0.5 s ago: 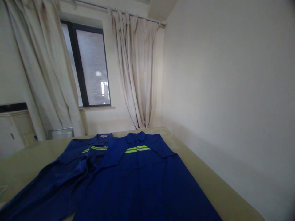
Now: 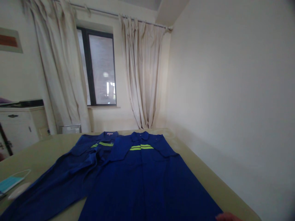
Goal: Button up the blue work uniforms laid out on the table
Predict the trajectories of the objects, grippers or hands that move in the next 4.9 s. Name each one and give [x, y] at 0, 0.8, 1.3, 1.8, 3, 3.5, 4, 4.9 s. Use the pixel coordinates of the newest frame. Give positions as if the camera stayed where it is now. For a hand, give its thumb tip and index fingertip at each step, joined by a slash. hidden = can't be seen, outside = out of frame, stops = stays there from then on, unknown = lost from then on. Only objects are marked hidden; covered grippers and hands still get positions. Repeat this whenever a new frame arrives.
blue work shirt with yellow reflective stripes: [145, 165] [144, 152] [141, 160] [140, 167] [161, 150] [165, 148] [177, 150] [179, 152]
blue work shirt with yellow reflective stripes: [73, 171] [73, 171] [73, 171] [73, 171] [84, 172] [84, 174] [125, 172] [123, 163]

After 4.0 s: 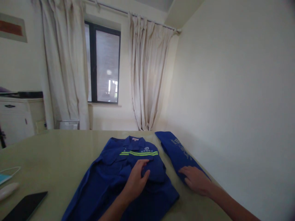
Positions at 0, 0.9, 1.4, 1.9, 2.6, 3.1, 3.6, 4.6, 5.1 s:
blue work shirt with yellow reflective stripes: [124, 178] [121, 165] [121, 169] [122, 177] [129, 159] [126, 170] [129, 160] [129, 162] [129, 163]
left hand: [148, 169]/[149, 160] [120, 162]/[121, 153] [129, 189]/[132, 180] [123, 220]/[130, 192] [130, 173]/[132, 163] [126, 210]/[135, 189] [124, 176]/[130, 168] [125, 180]/[134, 177] [127, 177]/[132, 175]
right hand: [187, 179]/[179, 173] [127, 166]/[132, 156] [143, 161]/[141, 157] unknown

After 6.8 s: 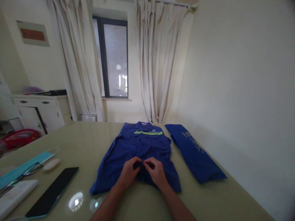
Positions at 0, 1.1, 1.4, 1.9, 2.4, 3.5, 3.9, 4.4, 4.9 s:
left hand: [138, 167]/[142, 163] [139, 168]/[143, 165] [139, 166]/[141, 163] [141, 164]/[142, 164] [142, 163]/[143, 164] [140, 168]/[142, 164] [141, 167]/[143, 164] [142, 162]/[140, 161] [141, 161]/[139, 160]

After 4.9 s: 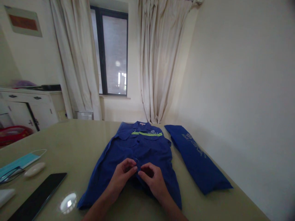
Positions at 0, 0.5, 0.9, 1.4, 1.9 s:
right hand: [139, 172]/[140, 171] [138, 177]/[139, 175] [141, 177]/[137, 175] [138, 176]/[138, 177] [139, 172]/[135, 174]

